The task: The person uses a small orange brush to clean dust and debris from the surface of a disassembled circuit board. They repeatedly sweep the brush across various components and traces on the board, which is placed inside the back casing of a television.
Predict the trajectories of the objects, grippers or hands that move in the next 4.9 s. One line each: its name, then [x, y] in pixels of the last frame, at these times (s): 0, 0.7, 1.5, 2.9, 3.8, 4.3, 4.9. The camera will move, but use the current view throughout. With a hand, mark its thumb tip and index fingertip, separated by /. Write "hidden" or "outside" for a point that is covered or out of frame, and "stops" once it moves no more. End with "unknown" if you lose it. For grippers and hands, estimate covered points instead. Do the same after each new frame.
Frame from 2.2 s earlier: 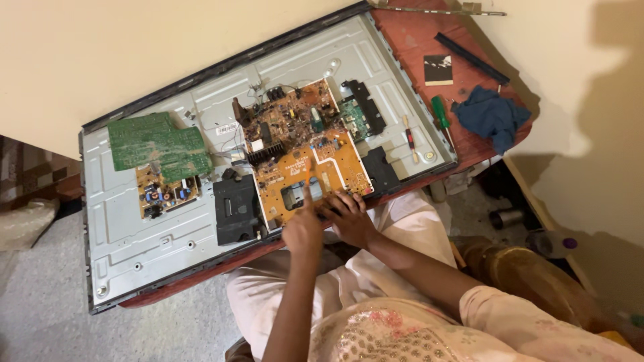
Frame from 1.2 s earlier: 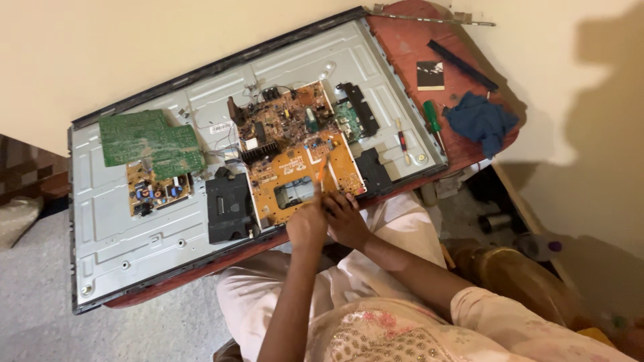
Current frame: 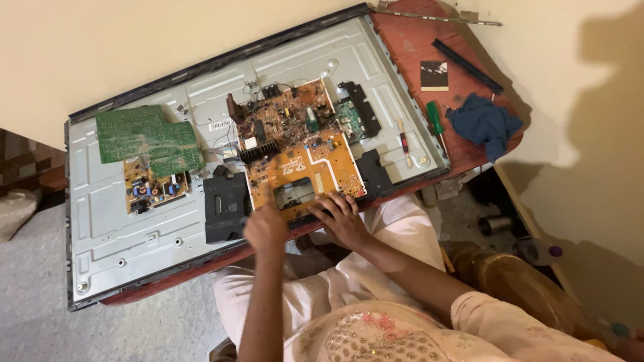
small orange brush: [276, 178] [320, 168] [242, 140] [240, 142] [240, 155] [244, 152] [247, 159]
left hand: [272, 204]/[266, 186] [314, 201]/[313, 178] [231, 162]/[235, 147] [231, 155]/[236, 154] [232, 161]/[233, 162] [241, 169]/[239, 166] [253, 178]/[244, 166]

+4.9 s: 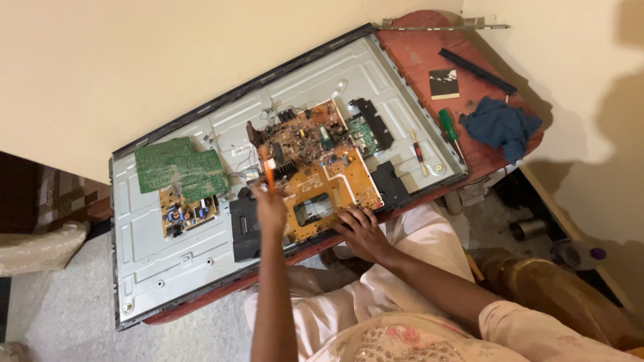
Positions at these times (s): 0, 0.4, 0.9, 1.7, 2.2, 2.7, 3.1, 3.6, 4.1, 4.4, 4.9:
small orange brush: [269, 175] [318, 177] [335, 175] [337, 173] [324, 193] [324, 189] [308, 182] [339, 181] [317, 165] [318, 167] [326, 179]
left hand: [275, 193]/[266, 183] [315, 205]/[304, 188] [336, 211]/[326, 191] [340, 213]/[342, 200] [344, 214]/[336, 200] [345, 215]/[338, 194] [347, 213]/[341, 202] [342, 213]/[337, 191] [341, 214]/[338, 192] [342, 214]/[338, 194] [342, 216]/[334, 197]
right hand: [346, 234]/[333, 222] [344, 231]/[337, 214] [330, 200]/[340, 198] [352, 191]/[353, 185] [338, 197]/[335, 187] [337, 192]/[333, 184] [323, 186]/[318, 179] [352, 185]/[351, 178] [332, 175]/[324, 164] [338, 183]/[329, 172] [336, 190]/[328, 177]

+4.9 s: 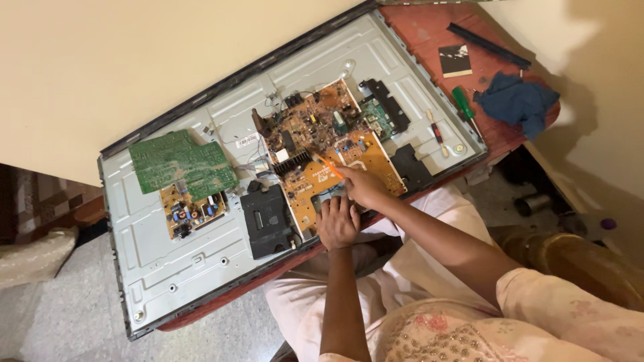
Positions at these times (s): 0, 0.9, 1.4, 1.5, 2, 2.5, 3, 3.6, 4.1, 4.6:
small orange brush: [334, 170] [342, 156] [335, 164] [334, 164] [344, 173] [384, 164] [379, 167] [324, 179] [281, 176] [314, 171]
left hand: [353, 206]/[343, 188] [352, 206]/[345, 183] [351, 206]/[344, 183] [351, 206]/[345, 183] [349, 207]/[345, 184] [349, 204]/[344, 183] [349, 208]/[344, 185] [341, 202]/[335, 187] [294, 197]/[301, 193] [316, 192]/[310, 188]
right hand: [345, 181]/[336, 167] [365, 174]/[352, 157] [359, 173]/[345, 164] [355, 173]/[340, 162] [364, 181]/[351, 171] [410, 181]/[396, 167] [393, 178]/[386, 164] [342, 189]/[342, 175] [335, 217]/[331, 201] [341, 218]/[338, 208]

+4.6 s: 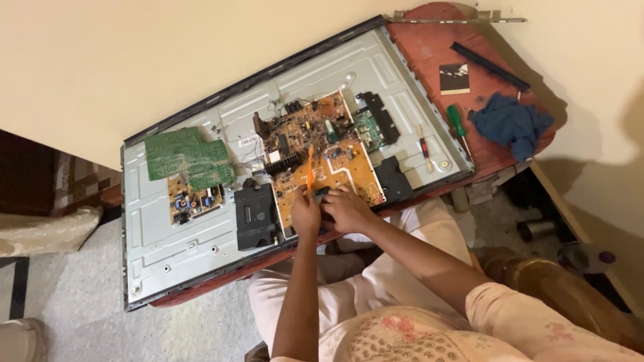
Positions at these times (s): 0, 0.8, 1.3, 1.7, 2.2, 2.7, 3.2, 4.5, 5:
small orange brush: [310, 174] [303, 171] [274, 201] [290, 187] [279, 210] [286, 209] [278, 175] [281, 189] [262, 176]
left hand: [309, 193]/[306, 190] [293, 192]/[292, 187] [261, 214]/[261, 213] [283, 204]/[279, 204] [274, 231]/[274, 232] [284, 228]/[284, 233] [275, 195]/[274, 198] [280, 210]/[277, 216] [257, 193]/[256, 193]
right hand: [329, 220]/[328, 211] [318, 223]/[320, 212] stops

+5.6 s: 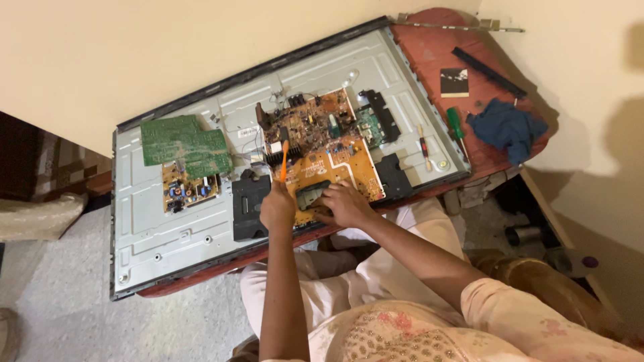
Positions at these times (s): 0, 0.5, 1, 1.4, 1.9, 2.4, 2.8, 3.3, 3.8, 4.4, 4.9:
small orange brush: [284, 167] [265, 178] [281, 172] [280, 166] [275, 192] [287, 168] [282, 174] [266, 179] [296, 177] [312, 178] [285, 170]
left hand: [283, 184]/[282, 188] [264, 197]/[264, 201] [272, 190]/[278, 197] [273, 187]/[278, 193] [268, 207]/[266, 209] [289, 189]/[282, 190] [279, 196]/[276, 199] [267, 197]/[265, 202] [290, 199]/[288, 203] [302, 194]/[298, 195] [290, 193]/[282, 195]

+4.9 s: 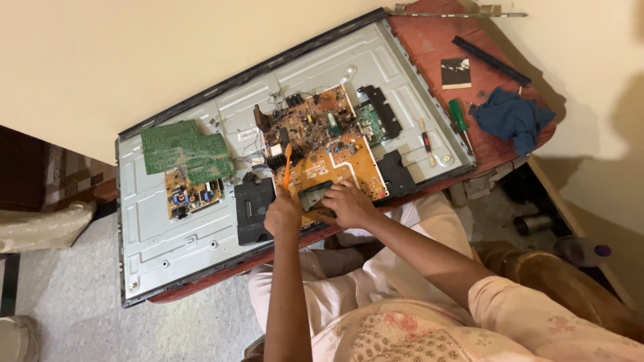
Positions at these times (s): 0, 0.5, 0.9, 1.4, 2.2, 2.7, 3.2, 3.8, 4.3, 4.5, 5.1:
small orange brush: [287, 170] [287, 183] [284, 171] [287, 190] [290, 184] [286, 170] [239, 188] [281, 170] [279, 187] [274, 188] [283, 169]
left hand: [293, 193]/[285, 195] [284, 205]/[281, 209] [283, 190]/[281, 197] [282, 211]/[281, 218] [287, 207]/[284, 212] [285, 194]/[282, 199] [239, 211]/[239, 216] [280, 195]/[278, 198] [278, 210]/[274, 214] [272, 209]/[270, 214] [276, 194]/[279, 202]

